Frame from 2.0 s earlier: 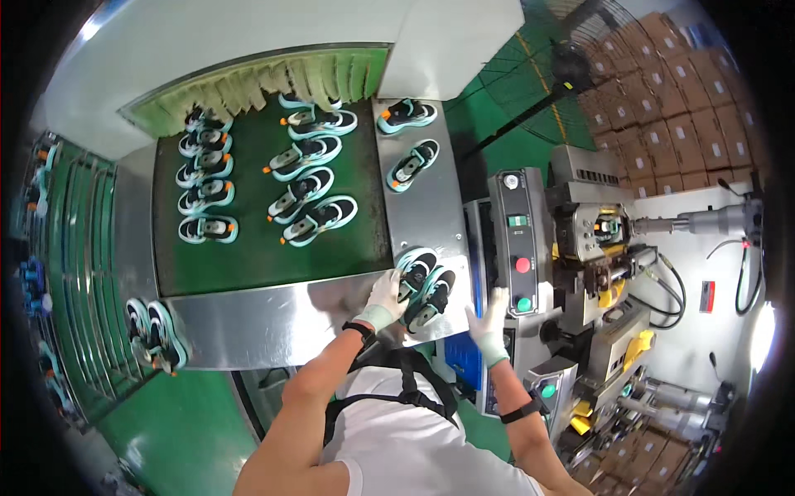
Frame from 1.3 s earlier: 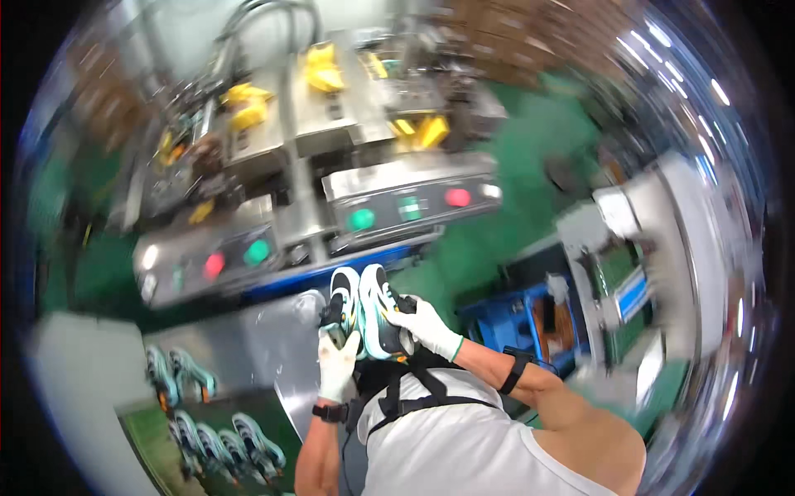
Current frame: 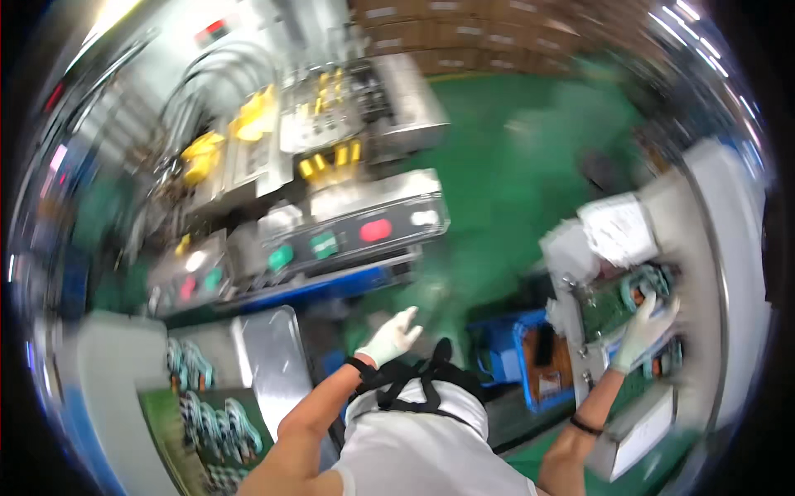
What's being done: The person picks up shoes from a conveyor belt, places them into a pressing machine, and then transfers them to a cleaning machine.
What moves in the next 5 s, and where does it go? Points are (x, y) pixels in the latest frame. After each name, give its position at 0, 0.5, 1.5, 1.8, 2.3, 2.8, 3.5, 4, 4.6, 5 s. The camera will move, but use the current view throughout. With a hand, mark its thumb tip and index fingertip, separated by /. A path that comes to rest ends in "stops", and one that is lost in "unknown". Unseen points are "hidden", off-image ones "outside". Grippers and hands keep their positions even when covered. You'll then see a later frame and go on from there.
black and mint sneaker: hidden hidden hidden (356, 84) (356, 84) (351, 120) (308, 191) (280, 359) (287, 354) (287, 354)
black and mint sneaker: hidden (280, 479) (238, 350) (344, 239) (441, 177) (442, 185) (372, 118) (379, 116) (369, 103) (361, 92)
black and mint sneaker: (244, 428) (244, 428) (244, 428) (244, 428) (244, 428) (244, 428) (244, 428) (244, 428) (244, 428) (268, 412)
left hand: (419, 329)/(414, 310) (289, 470)/(289, 484) (259, 350)/(255, 343) (286, 211)/(267, 178) (346, 122)/(332, 105) (368, 125)/(358, 118) (283, 211)/(291, 206) (288, 373)/(280, 372) (272, 388)/(262, 387) (279, 414)/(270, 415)
right hand: (653, 296)/(672, 297) (379, 328)/(378, 307) (281, 367)/(274, 343) (372, 256)/(370, 249) (454, 207)/(443, 200) (442, 232)/(440, 231) (377, 114)/(385, 113) (368, 118)/(377, 116) (351, 260)/(332, 228) (345, 327)/(342, 299)

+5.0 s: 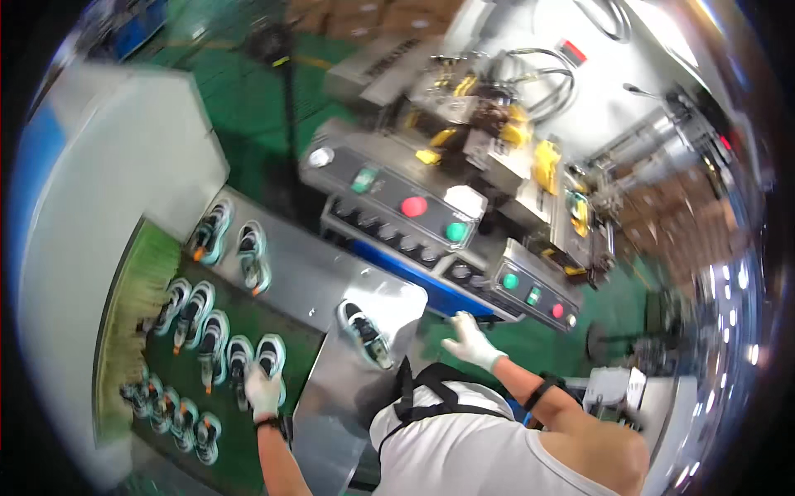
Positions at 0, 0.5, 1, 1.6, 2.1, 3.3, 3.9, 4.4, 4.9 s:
black and mint sneaker: (365, 334) (365, 334) (365, 334) (365, 334) (365, 334) (365, 334) (365, 334) (366, 317) (510, 347)
black and mint sneaker: hidden (488, 87) (488, 87) (488, 87) (447, 106) (341, 341) (339, 330) (333, 333) (492, 326)
black and mint sneaker: (583, 199) (600, 192) stops
black and mint sneaker: (270, 366) (394, 329) (544, 247) (548, 208) (554, 218) (438, 117) (433, 115) (433, 115) hidden
left hand: (278, 375)/(263, 368) (375, 327)/(365, 304) (455, 231)/(445, 204) (428, 116)/(410, 96) (410, 107)/(394, 101) (351, 371)/(328, 361) (364, 348)/(335, 340) (354, 347)/(325, 332) (465, 360)/(457, 329)
right hand: (444, 343)/(452, 317) (411, 322)/(386, 328) (550, 274)/(522, 248) (547, 244)/(524, 221) (550, 252)/(534, 234) (423, 121)/(427, 121) (432, 257)/(435, 219) (368, 327)/(378, 309) (501, 354)/(503, 349)

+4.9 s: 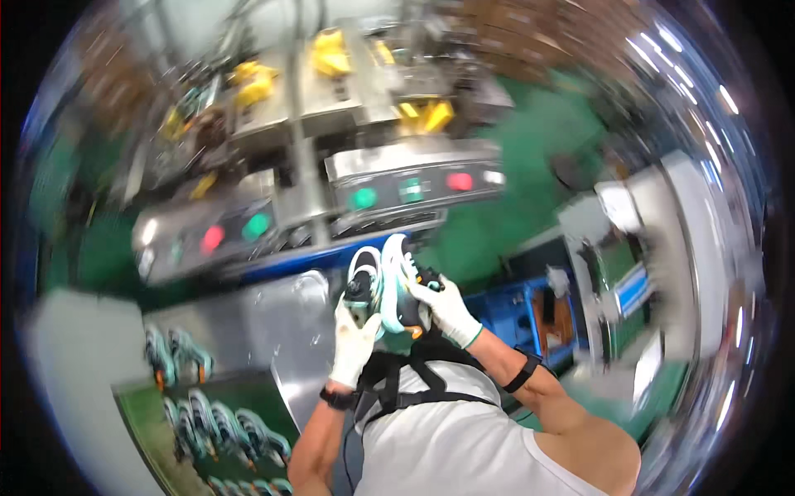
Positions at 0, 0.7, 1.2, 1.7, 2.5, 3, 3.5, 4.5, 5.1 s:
black and mint sneaker: (402, 285) (631, 327) (652, 301) (652, 301) (652, 301) (652, 301) (652, 301) (652, 301) hidden
black and mint sneaker: (363, 283) (624, 269) (636, 254) (636, 254) (636, 254) (636, 254) (636, 254) (636, 254) hidden
black and mint sneaker: (399, 43) (399, 43) (399, 43) (399, 43) (399, 43) (399, 43) (399, 43) (357, 195) (288, 352)
black and mint sneaker: (286, 495) (286, 495) (286, 495) (286, 495) (289, 486) (268, 324) (487, 170) (401, 91) (384, 83)
left hand: (379, 319)/(354, 295) (595, 278)/(605, 254) (539, 300)/(542, 281) (289, 435)/(285, 435) outside (309, 331)/(290, 309) (399, 96)/(382, 82) (319, 241)/(316, 233) (307, 366)/(291, 362)
right hand: (413, 287)/(417, 277) (618, 325)/(626, 334) (598, 302)/(601, 295) (415, 306)/(410, 293) (337, 355)/(329, 339) (311, 342)/(301, 311) (490, 188)/(477, 180) (396, 90)/(402, 89) (380, 100)/(388, 75)

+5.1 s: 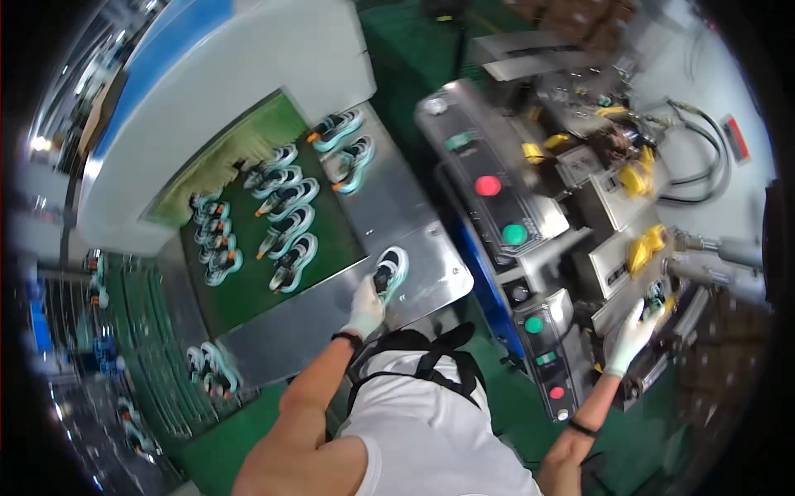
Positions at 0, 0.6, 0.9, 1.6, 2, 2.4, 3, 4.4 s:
black and mint sneaker: hidden hidden hidden (647, 118) (647, 118) (647, 118) (577, 124) (362, 257)
black and mint sneaker: (655, 299) hidden hidden (693, 300) stops
black and mint sneaker: (293, 263) (301, 258) (322, 256) (542, 291) (602, 285) (597, 272) (595, 300) (585, 138)
left hand: (377, 293)/(377, 277) (310, 274)/(299, 263) (324, 264)/(316, 252) (466, 240)/(470, 218) (476, 237)/(476, 214) (495, 176)/(494, 148) (551, 121)/(540, 108) (342, 286)/(337, 271)
right hand: (640, 301)/(661, 297) (490, 343)/(519, 321) (438, 317)/(461, 300) (550, 329)/(524, 288) (595, 327)/(583, 284) (590, 311)/(579, 271) (579, 328)/(576, 302) (560, 132)/(574, 140)

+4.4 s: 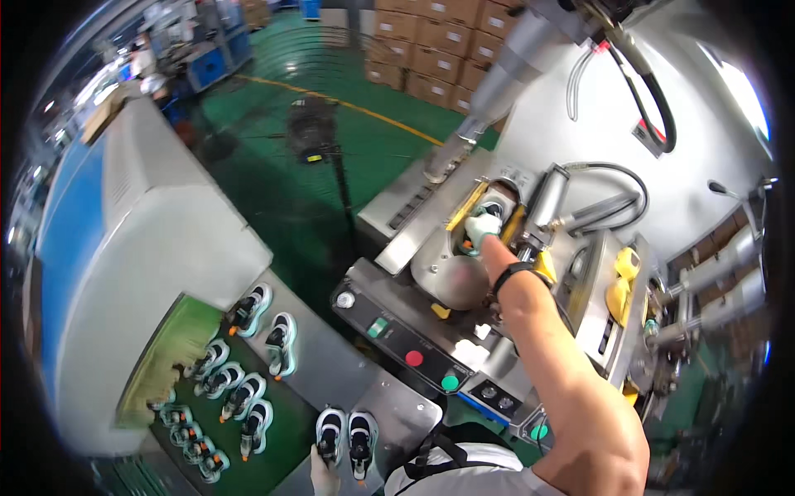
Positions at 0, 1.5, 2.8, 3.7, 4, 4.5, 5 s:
black and mint sneaker: (361, 444) (431, 465) hidden hidden hidden hidden hidden
black and mint sneaker: (329, 438) (419, 451) outside stops
black and mint sneaker: (212, 466) hidden hidden (215, 472) (239, 484) (472, 491) (592, 467)
left hand: (323, 458)/(310, 446) (401, 459)/(386, 431) outside (212, 470)/(208, 468) (238, 480)/(234, 476) (479, 483)/(497, 467) (608, 347)/(602, 326)
right hand: (462, 223)/(478, 222) (428, 464)/(447, 454) outside (433, 463)/(440, 452) (342, 489)/(344, 465) (467, 483)/(474, 467) (584, 480)/(581, 468)

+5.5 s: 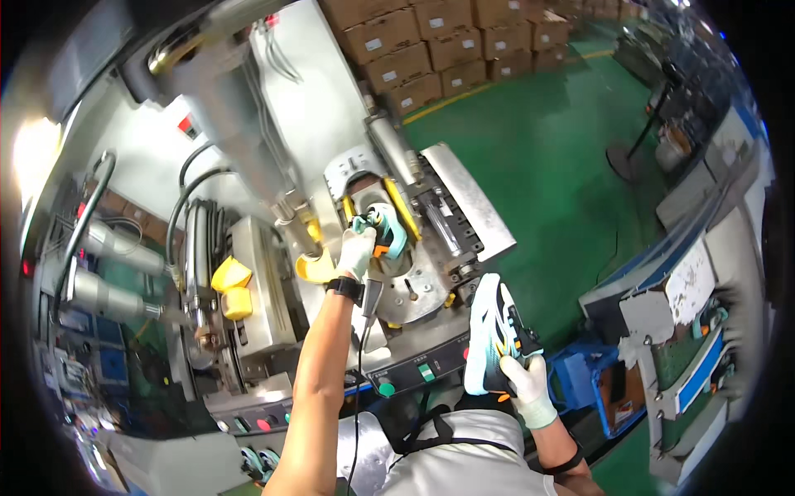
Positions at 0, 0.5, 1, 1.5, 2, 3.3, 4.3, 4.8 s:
black and mint sneaker: (384, 231) (347, 405) (352, 471) stops
black and mint sneaker: hidden hidden hidden hidden hidden (194, 315) (223, 308) (210, 345)
black and mint sneaker: (497, 337) (383, 229) (381, 215) (375, 212) (367, 209) stops
black and mint sneaker: outside outside outside outside outside (320, 381) (334, 380) (292, 374)
left hand: (373, 231)/(371, 236) (326, 431)/(319, 411) (371, 475)/(349, 475) (347, 493)/(333, 490) outside (274, 434)/(260, 421) (238, 320)/(224, 312) (210, 354)/(215, 346)
right hand: (502, 361)/(500, 337) (382, 222)/(392, 207) (380, 220)/(388, 212) (410, 368)/(384, 343) (417, 435)/(417, 405) (348, 396)/(332, 378) (351, 406)/(352, 363) (304, 390)/(305, 362)

